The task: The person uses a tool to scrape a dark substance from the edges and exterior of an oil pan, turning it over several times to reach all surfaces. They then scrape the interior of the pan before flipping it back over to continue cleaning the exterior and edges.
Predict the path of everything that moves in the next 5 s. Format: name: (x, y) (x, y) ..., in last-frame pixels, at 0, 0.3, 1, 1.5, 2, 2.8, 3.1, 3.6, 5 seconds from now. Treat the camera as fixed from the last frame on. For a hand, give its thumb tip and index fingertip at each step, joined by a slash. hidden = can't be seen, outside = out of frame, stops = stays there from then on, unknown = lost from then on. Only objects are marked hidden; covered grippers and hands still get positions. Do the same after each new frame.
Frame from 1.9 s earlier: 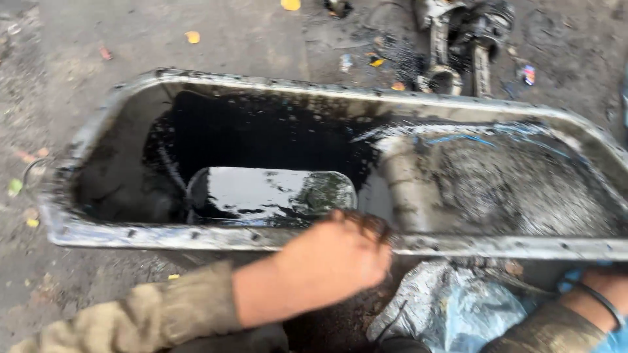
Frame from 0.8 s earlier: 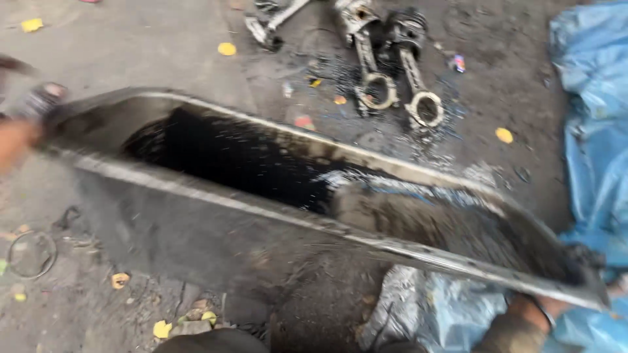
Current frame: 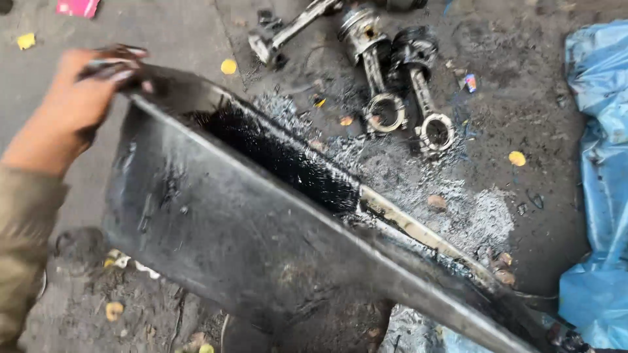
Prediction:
dark metal oil pan: (304, 226) (267, 248) (249, 261) (287, 230) (306, 255) (346, 172) (345, 161) (337, 173) (542, 337)
flat metal scraper blade: hidden hidden hidden hidden hidden hidden hidden (537, 325) outside
left hand: (138, 67)/(147, 73) outside/(48, 158) outside/(19, 126) (134, 50)/(167, 81) (96, 208)/(132, 215) (127, 56)/(119, 49) outside outside (437, 276)/(482, 211)
right hand: (584, 223)/(561, 212) (581, 235)/(556, 223) outside/(605, 338) outside/(598, 333) outside/(595, 322) (608, 265)/(580, 281) (540, 276)/(532, 290) (522, 315)/(517, 339) outside

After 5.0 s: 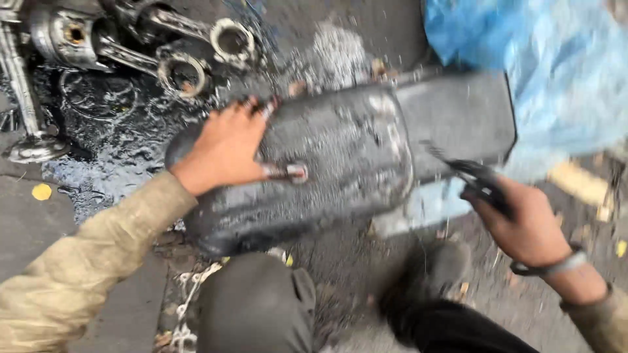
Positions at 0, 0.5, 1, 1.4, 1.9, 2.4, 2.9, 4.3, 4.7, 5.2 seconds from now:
flat metal scraper blade: (466, 172) (411, 181) (331, 221) (357, 206) (351, 250) (399, 226) (357, 199) (327, 268) (424, 232) (397, 227)
right hand: (468, 198)/(467, 171) (409, 209)/(413, 205) (346, 240)/(345, 234) (366, 234)/(366, 214) (344, 268)/(351, 259) (363, 244)/(376, 237) (359, 225)/(363, 220) (319, 261)/(324, 250) (395, 236)/(385, 233) (378, 219)/(372, 214)

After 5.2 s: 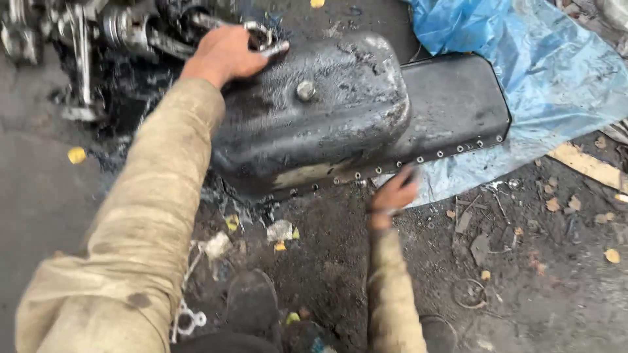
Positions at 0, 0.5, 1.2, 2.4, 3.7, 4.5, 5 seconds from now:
flat metal scraper blade: (411, 175) (409, 176) (370, 166) (330, 180) (275, 175) (282, 189) (308, 183)
left hand: (262, 61)/(248, 48) (266, 65)/(253, 52) (260, 64)/(247, 56) (268, 66)/(251, 58) (265, 68)/(243, 59) (269, 65)/(243, 58) (285, 53)/(265, 38)
right hand: (390, 166)/(386, 167) (396, 174)/(395, 172) (370, 162)/(376, 160) (329, 177)/(334, 192) (283, 179)/(294, 192) (287, 187)/(288, 194) (298, 190)/(299, 195)

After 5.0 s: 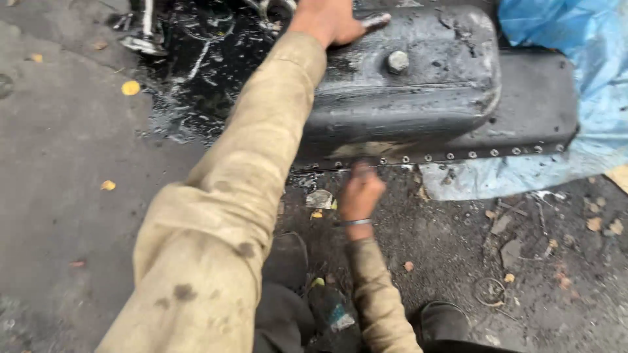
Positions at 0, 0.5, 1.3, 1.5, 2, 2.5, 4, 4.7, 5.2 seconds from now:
flat metal scraper blade: (361, 167) (402, 118) (457, 84) (429, 80) (438, 67) (429, 53) (346, 88) (374, 104) (345, 82)
right hand: (351, 173)/(349, 177) (390, 131)/(403, 135) (449, 117)/(450, 110) (430, 110)/(432, 102) (440, 95)/(439, 91) (429, 85)/(430, 75) (350, 120)/(349, 112) (367, 139)/(370, 134) (355, 110)/(354, 97)

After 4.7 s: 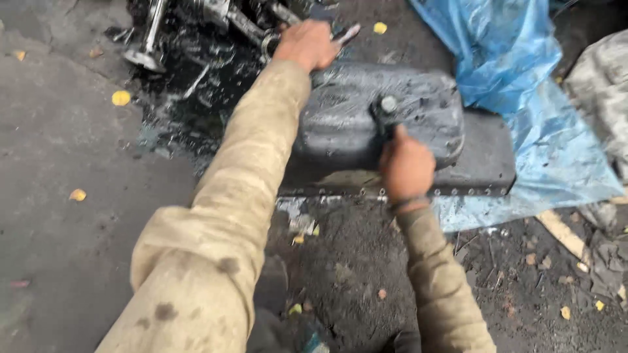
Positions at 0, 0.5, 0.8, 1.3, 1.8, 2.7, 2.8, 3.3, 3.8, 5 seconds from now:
flat metal scraper blade: (384, 120) (361, 99) (319, 106) (328, 107) (391, 124) (434, 102) (446, 103) (465, 113) (441, 134) (446, 131)
left hand: (338, 44)/(325, 43) (330, 48)/(316, 46) (332, 49)/(316, 46) (325, 44)/(313, 44) (323, 39)/(311, 37) (342, 29)/(326, 27) (340, 39)/(325, 35) (343, 51)/(328, 50) (348, 52)/(332, 48) (365, 43)/(339, 39)
right hand: (375, 148)/(377, 144) (366, 123)/(367, 112) (344, 120)/(346, 105) (348, 123)/(347, 113) (401, 149)/(401, 143) (442, 126)/(442, 115) (449, 126)/(448, 116) (463, 135)/(464, 130) (442, 140)/(444, 137) (433, 143)/(441, 136)

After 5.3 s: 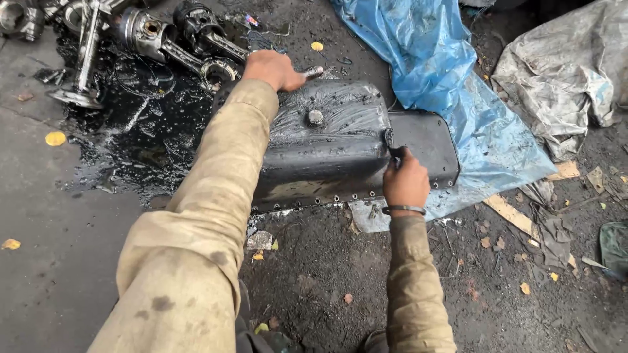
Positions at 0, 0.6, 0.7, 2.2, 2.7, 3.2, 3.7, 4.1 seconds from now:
flat metal scraper blade: (394, 147) (488, 89) (510, 79) (498, 162) (488, 174) (456, 152) (456, 158) (458, 158)
left hand: (303, 80)/(280, 76) (409, 66)/(398, 79) (449, 82)/(430, 103) (477, 178)/(473, 174) (465, 186)/(465, 184) (423, 162)/(421, 159) (420, 167)/(419, 163) (420, 169)/(418, 165)
right hand: (384, 160)/(389, 151) (492, 89)/(478, 83) (515, 78)/(500, 72) (520, 145)/(515, 146) (587, 162)/(583, 162) (619, 169)/(610, 180) outside outside

